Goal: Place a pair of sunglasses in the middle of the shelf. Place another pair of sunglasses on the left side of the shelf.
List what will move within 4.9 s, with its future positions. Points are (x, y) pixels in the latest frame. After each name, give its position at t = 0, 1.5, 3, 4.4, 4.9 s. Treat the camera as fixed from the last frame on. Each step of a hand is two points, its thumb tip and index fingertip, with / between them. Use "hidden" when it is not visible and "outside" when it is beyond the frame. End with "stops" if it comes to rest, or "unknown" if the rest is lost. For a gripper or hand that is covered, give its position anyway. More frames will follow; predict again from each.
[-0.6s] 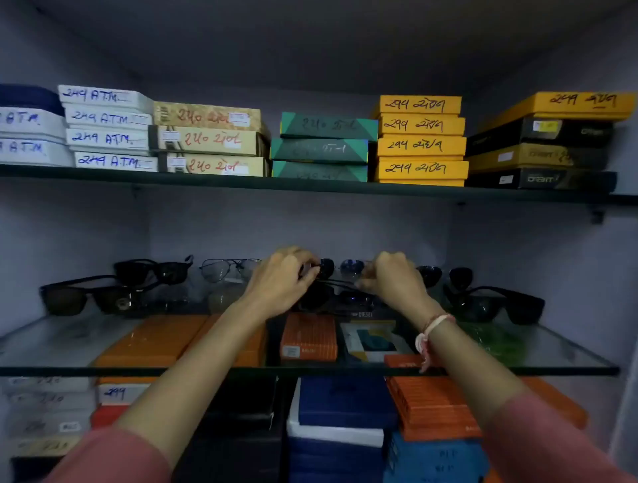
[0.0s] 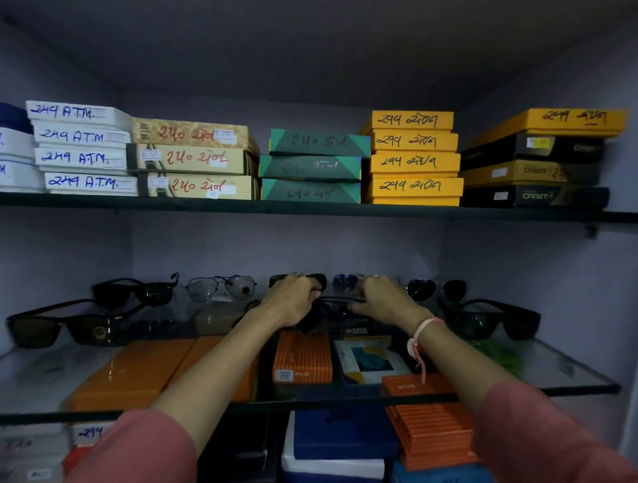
dark-lensed black sunglasses: (331, 313) hidden (273, 310) (297, 323) (297, 323)
brown-framed sunglasses: (247, 313) (247, 313) (247, 313) (240, 311) (222, 286)
left hand: (317, 290)/(318, 281) (357, 304)/(346, 308) (240, 300)/(233, 301) (212, 309)/(216, 292) (167, 271)/(172, 273)
right hand: (351, 305)/(361, 298) (421, 298)/(434, 306) (267, 304)/(288, 304) (333, 295)/(334, 300) (251, 271)/(253, 267)

